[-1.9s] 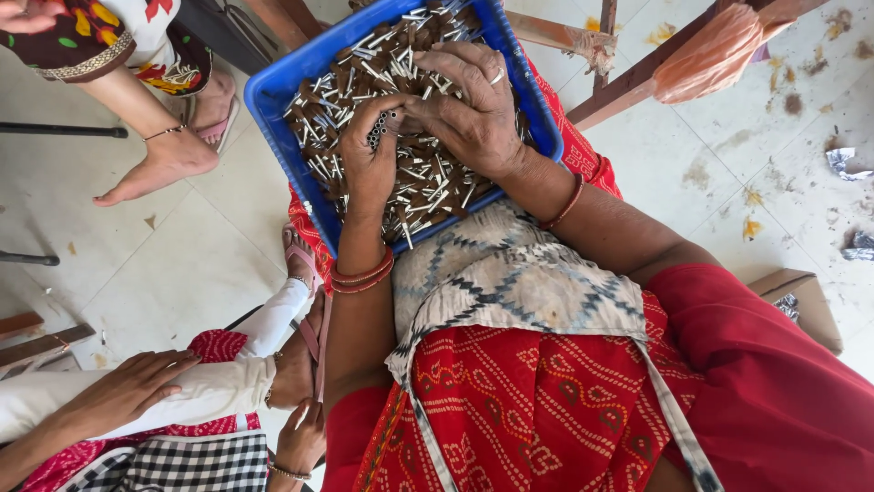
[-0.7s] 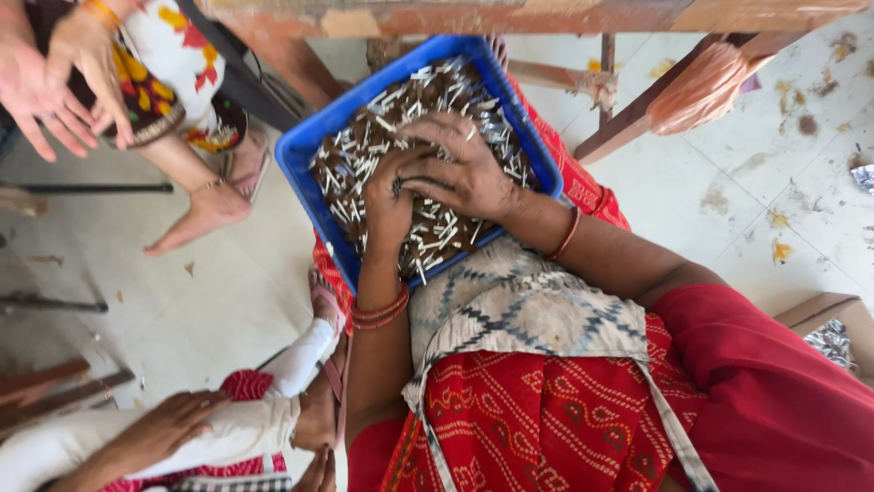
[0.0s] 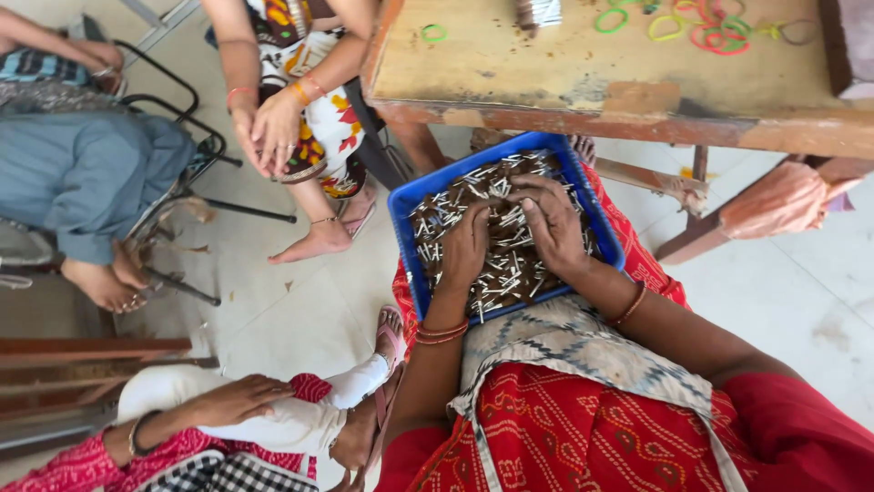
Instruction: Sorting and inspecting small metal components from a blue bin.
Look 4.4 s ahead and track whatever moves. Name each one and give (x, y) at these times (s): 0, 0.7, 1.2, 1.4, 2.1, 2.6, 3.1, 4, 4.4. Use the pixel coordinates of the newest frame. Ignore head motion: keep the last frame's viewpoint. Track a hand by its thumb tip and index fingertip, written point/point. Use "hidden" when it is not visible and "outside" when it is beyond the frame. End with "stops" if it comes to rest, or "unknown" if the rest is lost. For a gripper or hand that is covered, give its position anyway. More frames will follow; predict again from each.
thick bundle of silver tubes: (542, 12) (542, 12) (542, 12) outside (539, 24) (560, 36) (504, 99) (506, 208) hidden
left hand: (484, 212)/(491, 207) (514, 195)/(515, 175) (540, 36)/outside (533, 21)/outside (540, 44)/outside (554, 28)/outside (534, 109)/(525, 79) (532, 228)/(533, 208) (535, 225)/(532, 198)
right hand: (526, 204)/(512, 199) (557, 191)/(541, 186) (569, 196)/(551, 192) (567, 201)/(552, 196) (571, 197)/(554, 194) (562, 200)/(548, 196) (550, 199)/(565, 167) (513, 242)/(504, 194) (511, 244)/(489, 199)

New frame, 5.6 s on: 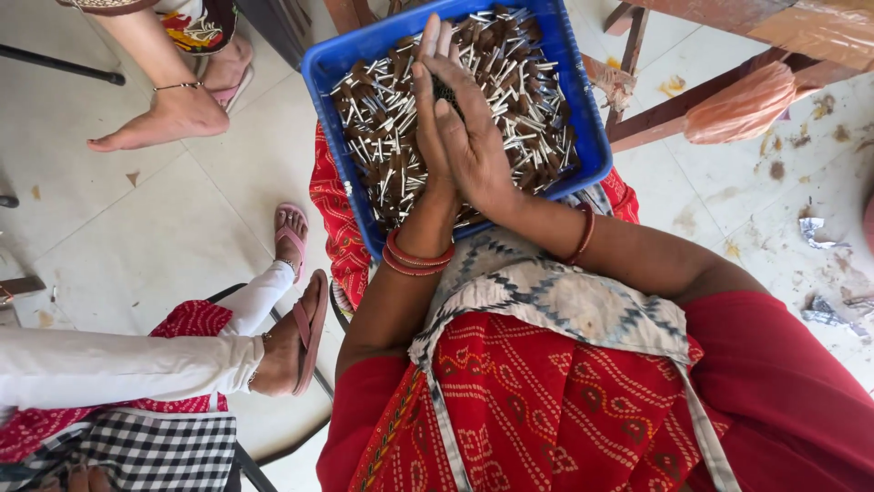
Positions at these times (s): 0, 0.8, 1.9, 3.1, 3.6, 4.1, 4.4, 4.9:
thick bundle of silver tubes: (444, 93) hidden (434, 118) hidden hidden (441, 107) hidden hidden
left hand: (415, 77)/(431, 25) (424, 86)/(441, 47) (422, 88)/(440, 50) (420, 84)/(426, 39) (433, 86)/(442, 51) (415, 88)/(424, 34) (419, 83)/(436, 44) (439, 87)/(447, 53)
right hand: (443, 96)/(433, 52) (460, 50)/(442, 11) (436, 82)/(447, 37) (448, 96)/(434, 55) (450, 64)/(432, 25) (440, 107)/(441, 47) (423, 99)/(429, 44) (465, 44)/(453, 8)

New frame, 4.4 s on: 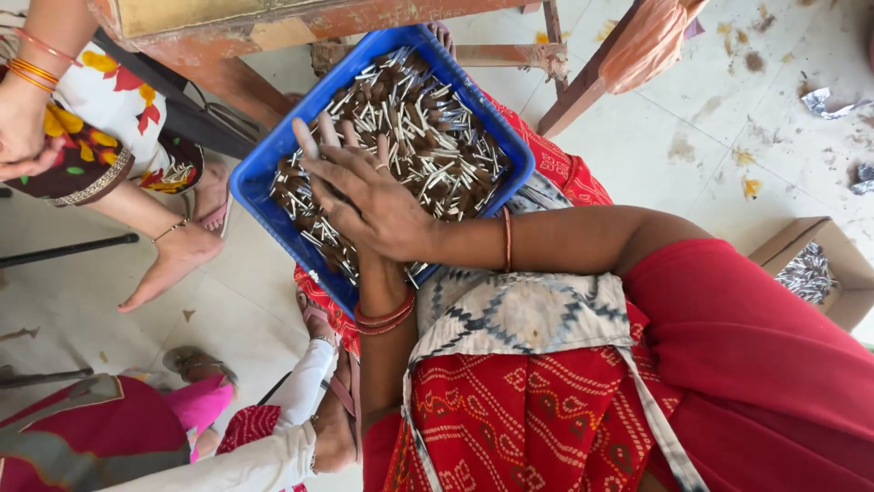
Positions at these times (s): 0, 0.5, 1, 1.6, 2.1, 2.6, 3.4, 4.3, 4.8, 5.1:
left hand: (325, 158)/(330, 116) (344, 153)/(344, 117) (331, 155)/(339, 112) (321, 166)/(313, 119) (336, 153)/(361, 118) (340, 151)/(356, 117) (338, 156)/(355, 120) (341, 152)/(353, 116) (344, 146)/(362, 113) (336, 153)/(340, 105)
right hand: (327, 176)/(310, 130) (341, 116)/(316, 90) (337, 144)/(326, 103) (342, 175)/(318, 134) (341, 117)/(313, 83) (331, 166)/(321, 120) (329, 127)/(306, 101) (343, 139)/(315, 97) (344, 160)/(321, 119) (344, 136)/(322, 103)

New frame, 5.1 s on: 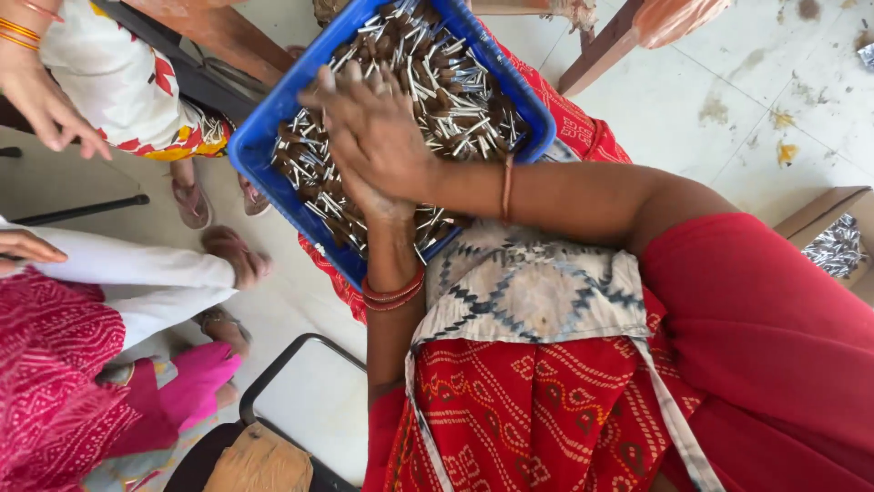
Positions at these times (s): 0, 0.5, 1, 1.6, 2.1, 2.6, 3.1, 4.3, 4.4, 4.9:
left hand: (326, 131)/(328, 79) (314, 129)/(309, 79) (341, 120)/(345, 77) (349, 128)/(364, 88) (322, 126)/(336, 77) (340, 134)/(352, 93) (311, 147)/(312, 88) (360, 106)/(381, 68) (331, 115)/(345, 67) (342, 110)/(360, 61)
right hand: (332, 114)/(306, 78) (327, 147)/(291, 110) (341, 123)/(307, 102) (337, 90)/(307, 59) (335, 173)/(311, 122) (339, 88)/(313, 47) (338, 181)/(316, 126) (341, 68)/(314, 43) (341, 123)/(316, 82) (348, 119)/(326, 74)

